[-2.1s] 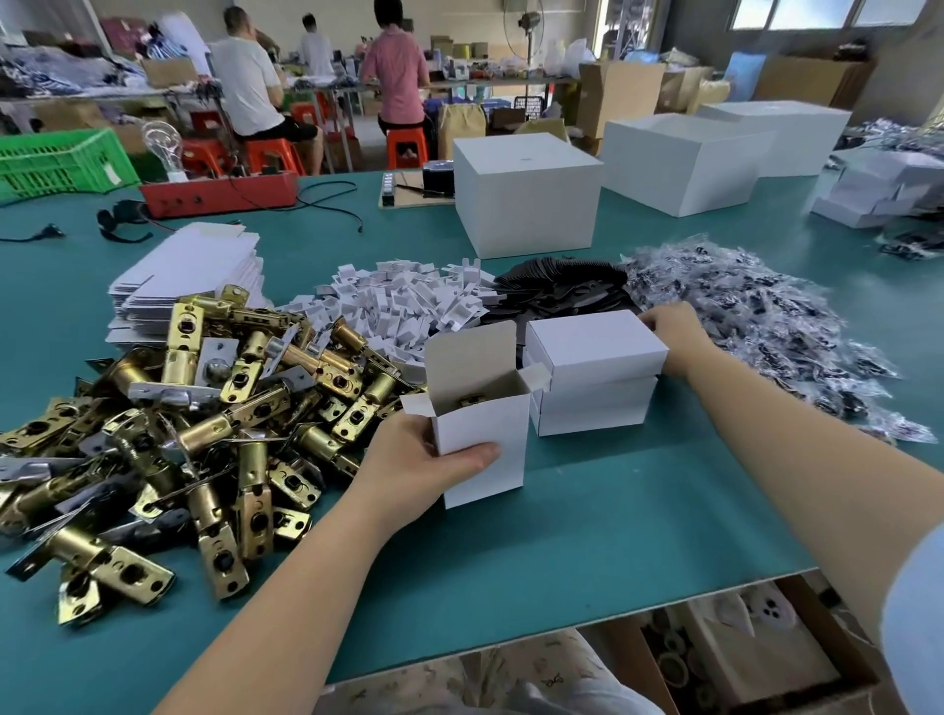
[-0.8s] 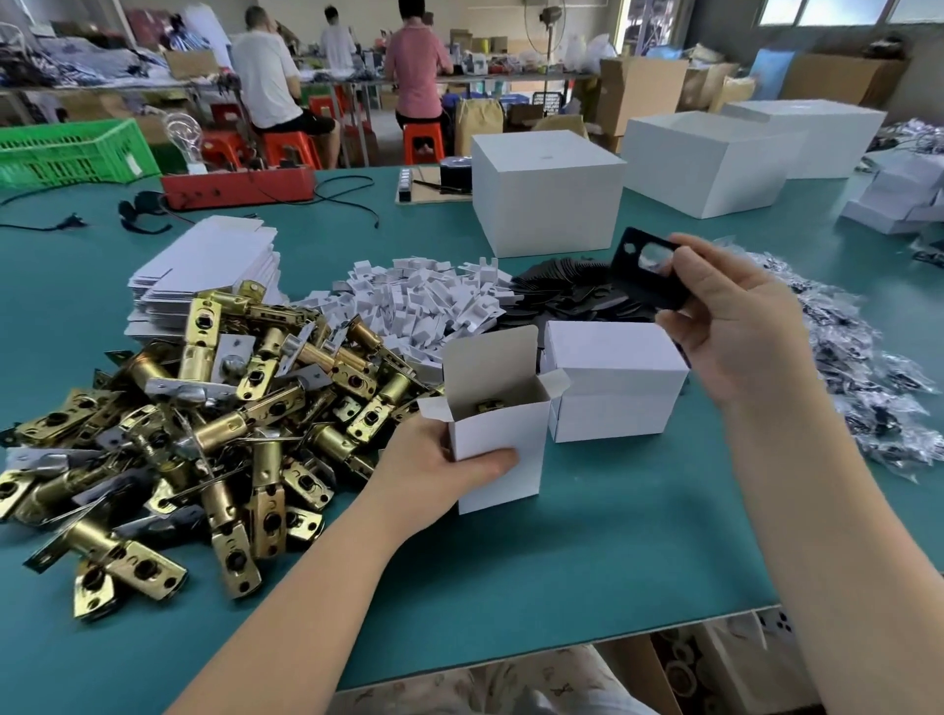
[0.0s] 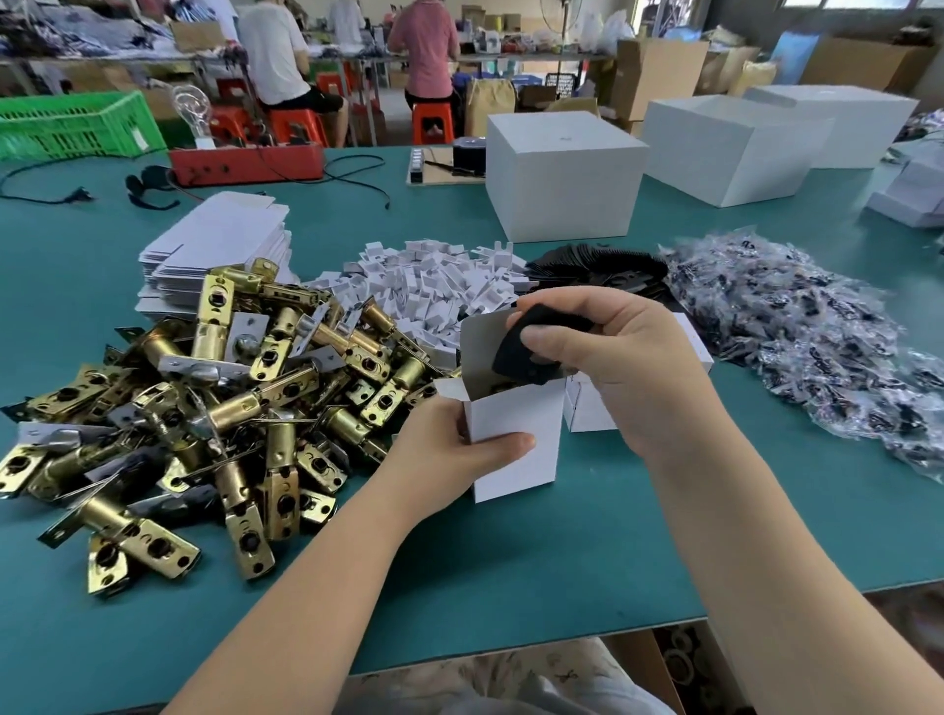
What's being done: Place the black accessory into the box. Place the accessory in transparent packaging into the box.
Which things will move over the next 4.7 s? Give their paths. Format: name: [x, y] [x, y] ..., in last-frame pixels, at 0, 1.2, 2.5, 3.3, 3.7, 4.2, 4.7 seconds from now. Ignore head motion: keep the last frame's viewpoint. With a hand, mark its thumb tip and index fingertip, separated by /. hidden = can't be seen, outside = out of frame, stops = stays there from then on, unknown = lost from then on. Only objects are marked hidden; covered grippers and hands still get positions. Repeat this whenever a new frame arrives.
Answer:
small white box: [515, 425] [516, 426] [556, 422] stops
black metal strike plate: [534, 343] [503, 385] hidden hidden hidden hidden hidden
small clear bag of screws: hidden hidden hidden [767, 383] [793, 354] [598, 354] [589, 365]
left hand: [532, 436]/[525, 427] [535, 443]/[527, 421] [570, 439]/[558, 412] [562, 441]/[554, 415] [569, 441]/[555, 409] [565, 445]/[546, 420] [567, 440]/[544, 420]
right hand: [521, 335]/[517, 308] [517, 368]/[500, 355] [795, 384]/[807, 364] [774, 375]/[783, 370] [821, 294]/[826, 292] [608, 320]/[622, 309] [595, 354]/[604, 350]

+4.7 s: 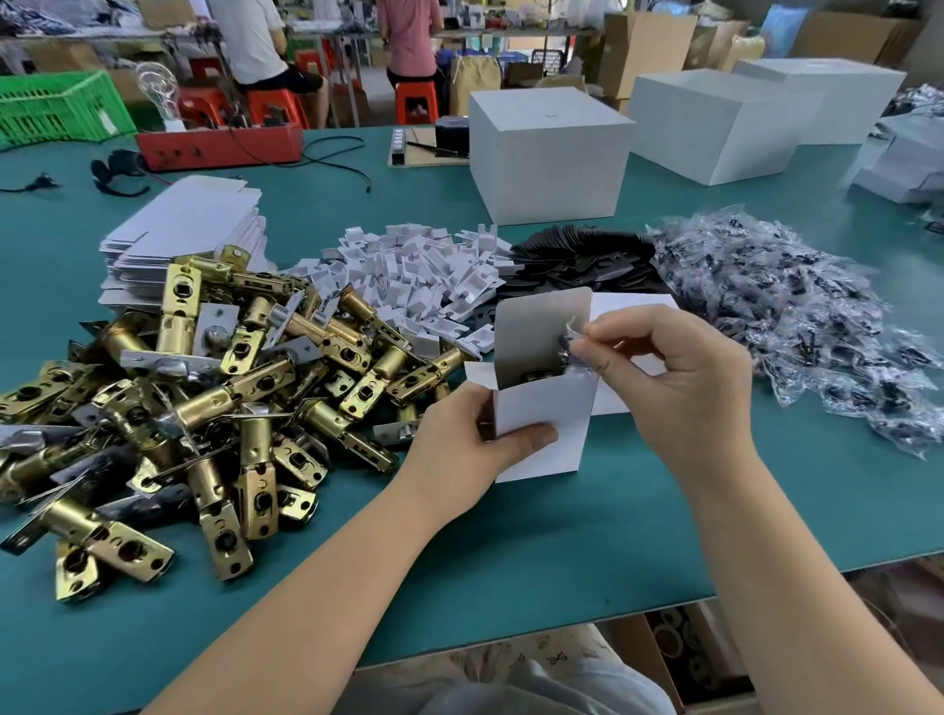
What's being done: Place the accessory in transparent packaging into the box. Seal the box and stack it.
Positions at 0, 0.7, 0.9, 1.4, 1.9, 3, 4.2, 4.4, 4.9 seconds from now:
small white box: [541, 407] [542, 410] [541, 410] [546, 410] [544, 414] [520, 406] stops
left hand: [551, 427]/[530, 408] [550, 429]/[531, 405] [549, 430]/[529, 414] [540, 412]/[486, 333] [536, 403]/[493, 360] [495, 361]/[470, 322] [495, 335]/[512, 322] [492, 338]/[509, 323] [492, 346]/[501, 317]
right hand: [579, 339]/[587, 335] [560, 359]/[578, 357] [546, 354]/[564, 375] [600, 367]/[636, 326] [590, 381]/[590, 356] [535, 359]/[539, 349] [561, 341]/[540, 328] stops

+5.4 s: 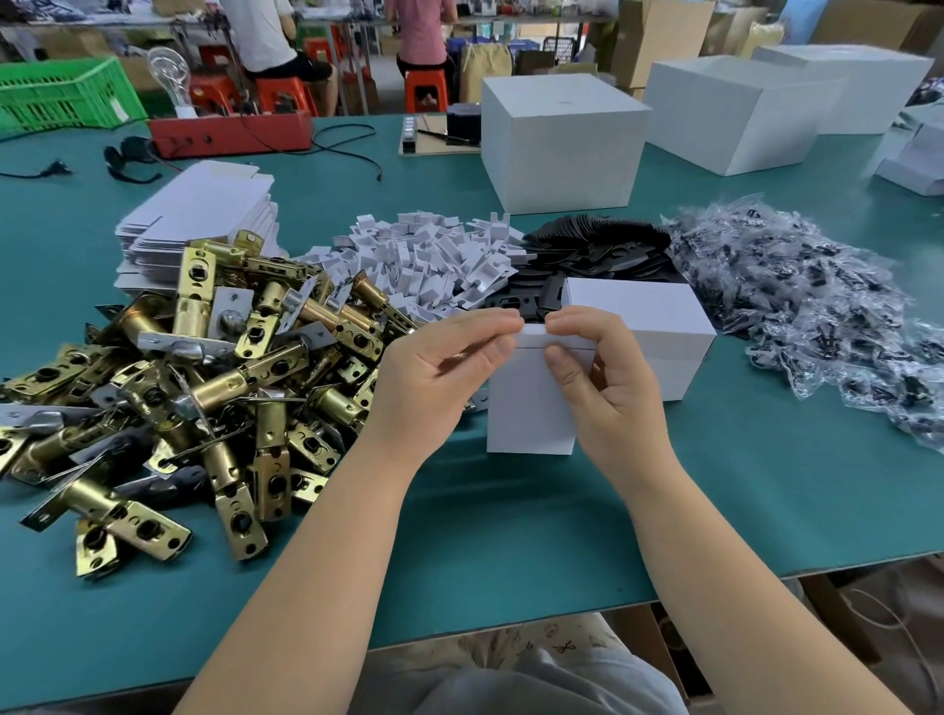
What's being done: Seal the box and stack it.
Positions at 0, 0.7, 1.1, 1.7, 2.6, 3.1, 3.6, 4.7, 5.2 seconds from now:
small white box: [531, 392] [538, 400] [543, 396] [545, 315] [650, 288] [647, 288] [655, 289] [585, 282] [582, 282]
small white box: [652, 314] [652, 314] [652, 314] [652, 314] [652, 314] [652, 314] [658, 340] [586, 332] [586, 331]
small white box: [676, 380] [676, 380] [676, 380] [676, 380] [676, 380] [676, 380] [644, 382] [582, 370] [584, 370]
left hand: [507, 340]/[520, 314] [554, 384]/[529, 349] [546, 406]/[540, 358] [542, 306]/[539, 307] [596, 279]/[562, 245] [574, 274]/[570, 281] [584, 269]/[582, 280] [522, 286]/[578, 289] [504, 296]/[513, 296]
right hand: [549, 348]/[548, 326] [568, 352]/[572, 365] [587, 360]/[592, 301] [547, 356]/[618, 279] [691, 293]/[705, 268] [708, 286]/[678, 269] [744, 275]/[678, 270] [656, 276]/[587, 288] [659, 284]/[608, 286]

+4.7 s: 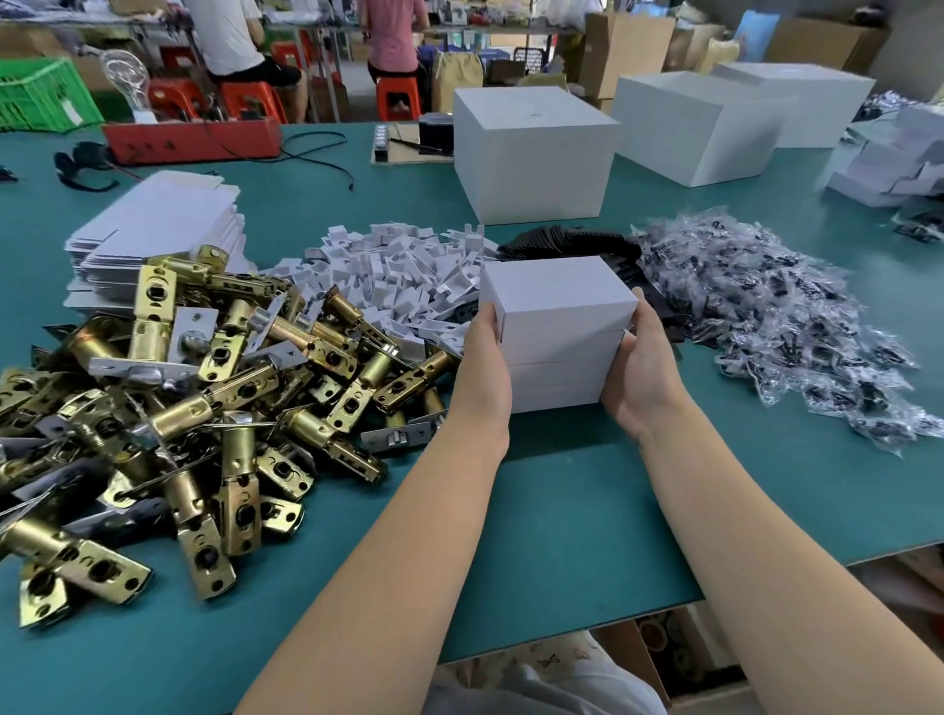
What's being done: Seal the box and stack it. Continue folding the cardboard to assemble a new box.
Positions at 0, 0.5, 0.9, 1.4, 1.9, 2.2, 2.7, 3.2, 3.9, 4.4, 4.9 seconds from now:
white cardboard box blank: [155, 211] [155, 211] [155, 211] [155, 211] [155, 211] [203, 187] [320, 189] [424, 344] [434, 320] [457, 301] [402, 343]
left hand: [498, 301]/[553, 304] [480, 311]/[489, 309] [482, 310]/[492, 306] [456, 273]/[496, 278] [228, 194]/[208, 198] [190, 231]/[171, 221] [254, 164]/[263, 132] [375, 410]/[399, 322] [415, 399]/[425, 344] [418, 404]/[413, 317] [464, 374]/[399, 300]
right hand: [629, 289]/[562, 301] [631, 296]/[583, 299] [630, 293]/[583, 300] [655, 305]/[638, 286] [465, 428]/[466, 443] [469, 417]/[468, 432] [450, 419]/[434, 410] [453, 381]/[437, 374] [438, 409]/[474, 304] [489, 401]/[478, 314] [443, 450]/[420, 327]

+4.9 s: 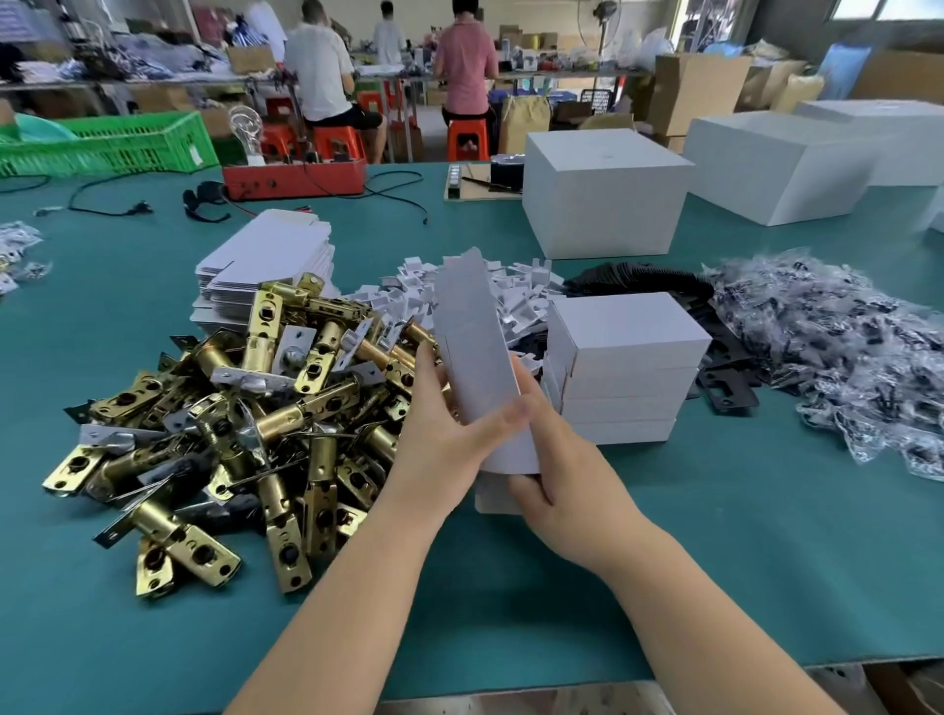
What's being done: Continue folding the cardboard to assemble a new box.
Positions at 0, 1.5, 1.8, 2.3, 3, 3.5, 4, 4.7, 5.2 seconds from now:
white cardboard box blank: [484, 372] [530, 463] [539, 448] [552, 423] [532, 418] [544, 420] [559, 480] [542, 488] [543, 501]
left hand: [536, 404]/[474, 330] [469, 371]/[478, 423] [489, 369]/[504, 414] [513, 395]/[496, 460] [493, 385]/[546, 406] [531, 391]/[535, 364] [520, 444]/[547, 371] [514, 392]/[556, 408] [502, 384]/[564, 416]
right hand: [509, 476]/[498, 357] [573, 404]/[590, 453] [595, 392]/[600, 453] [609, 385]/[619, 442] [605, 398]/[593, 396] [584, 420]/[566, 411] [590, 426]/[586, 358] [591, 415]/[580, 371] [609, 402]/[597, 401]

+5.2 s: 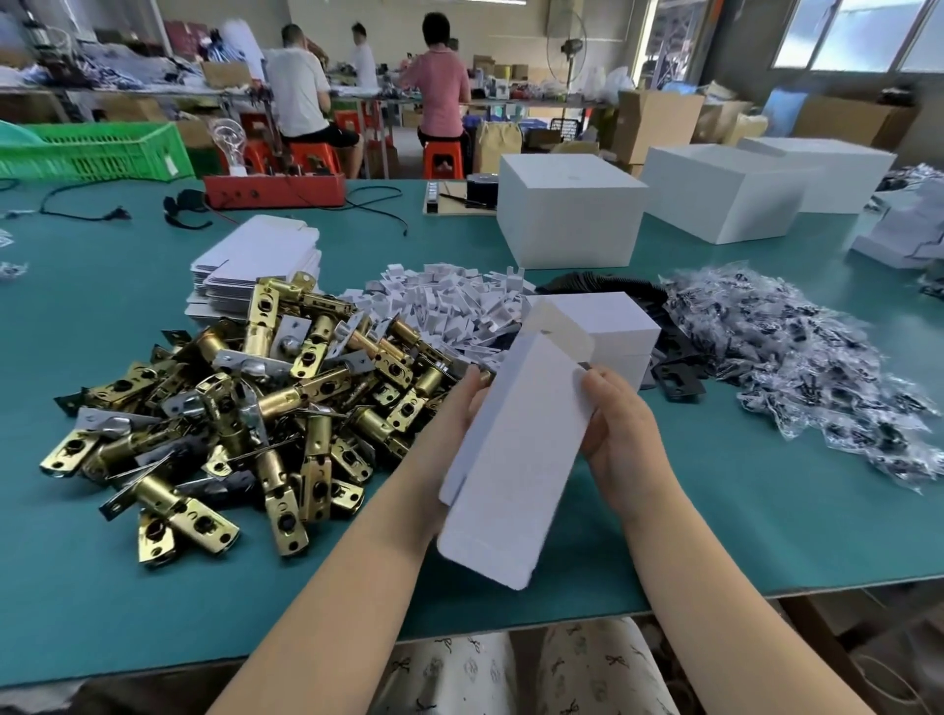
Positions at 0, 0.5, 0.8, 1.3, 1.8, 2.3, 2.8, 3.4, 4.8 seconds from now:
white cardboard box blank: [519, 450] [538, 483] [544, 498] [537, 507] [536, 502] [532, 518] [547, 538] [554, 420] [479, 344]
left hand: [483, 364]/[537, 395] [525, 397]/[521, 390] [537, 410]/[524, 384] [529, 410]/[521, 391] [533, 405]/[535, 372] [523, 404]/[532, 373] [507, 417]/[529, 418] [504, 389]/[543, 393] [515, 430]/[515, 403]
right hand: [575, 379]/[565, 381] [563, 395]/[580, 354] [571, 403]/[583, 337] [558, 399]/[538, 390] [552, 390]/[537, 384] [560, 393]/[554, 380] [540, 419]/[524, 409] [646, 370]/[651, 356] [554, 413]/[553, 408]

